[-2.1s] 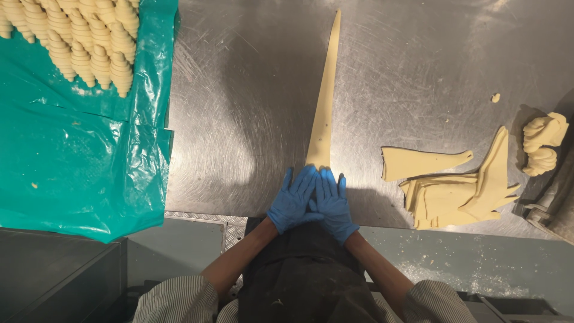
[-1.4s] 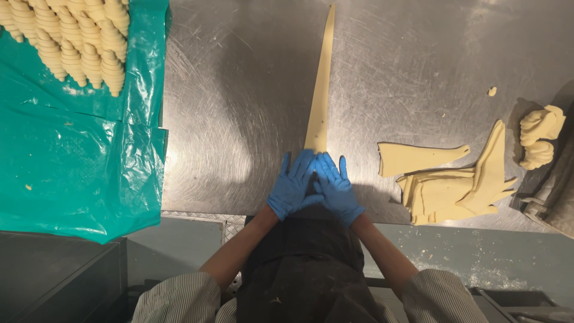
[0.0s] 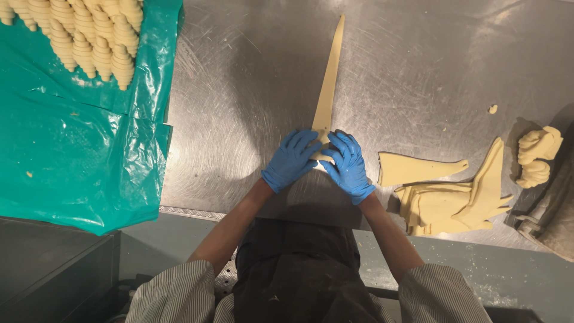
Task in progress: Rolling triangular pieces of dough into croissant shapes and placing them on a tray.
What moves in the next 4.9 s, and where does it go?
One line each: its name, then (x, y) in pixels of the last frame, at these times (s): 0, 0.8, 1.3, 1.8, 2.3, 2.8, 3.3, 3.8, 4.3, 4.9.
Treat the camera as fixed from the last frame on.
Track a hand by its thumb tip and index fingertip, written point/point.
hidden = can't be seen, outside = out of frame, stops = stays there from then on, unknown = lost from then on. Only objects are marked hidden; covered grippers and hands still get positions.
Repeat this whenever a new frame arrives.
dough triangle rolled into a croissant: (324, 130) (324, 139) (338, 167) (346, 193) (358, 199) stops
left hand: (314, 164)/(319, 143) (316, 147)/(322, 133) (332, 181)/(336, 165) (340, 195)/(345, 179) (349, 207)/(358, 187) (350, 204)/(362, 190) stops
right hand: (321, 162)/(325, 149) (317, 160)/(326, 117) (338, 185)/(340, 168) (360, 207)/(372, 209) (370, 208)/(387, 215) (374, 211)/(383, 213) (372, 210)/(379, 208) (380, 209)/(384, 209) (376, 211)/(379, 206) (378, 208)/(379, 205)

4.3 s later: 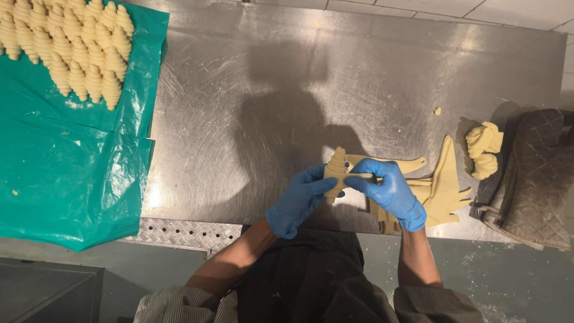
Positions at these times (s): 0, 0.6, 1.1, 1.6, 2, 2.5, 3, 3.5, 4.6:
dough triangle rolled into a croissant: (336, 173) (335, 172) (337, 172) (336, 170) (336, 170) (338, 167) (289, 162) (35, 95) (29, 69)
left hand: (329, 180)/(339, 169) (328, 178)/(339, 168) (328, 176)/(340, 164) (330, 174)/(341, 164) (330, 174)/(342, 164) (332, 174)/(341, 163) (281, 172)/(293, 154) (56, 109)/(41, 94) outside
right hand: (350, 183)/(352, 178) (350, 180)/(351, 178) (356, 178)/(357, 176) (354, 176)/(355, 174) (353, 174)/(355, 173) (353, 171)/(354, 169) (295, 151)/(288, 143) (227, 134)/(221, 132) (322, 166)/(334, 160)

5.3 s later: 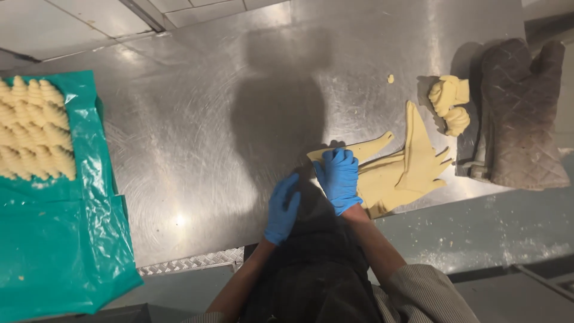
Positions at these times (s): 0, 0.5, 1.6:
flat dough triangle: (352, 152) (352, 154) (232, 162)
left hand: (296, 194)/(292, 175) (326, 192)/(325, 169) (254, 174)/(248, 160)
right hand: (314, 163)/(326, 156) (350, 148)/(350, 149) (278, 165)/(273, 161)

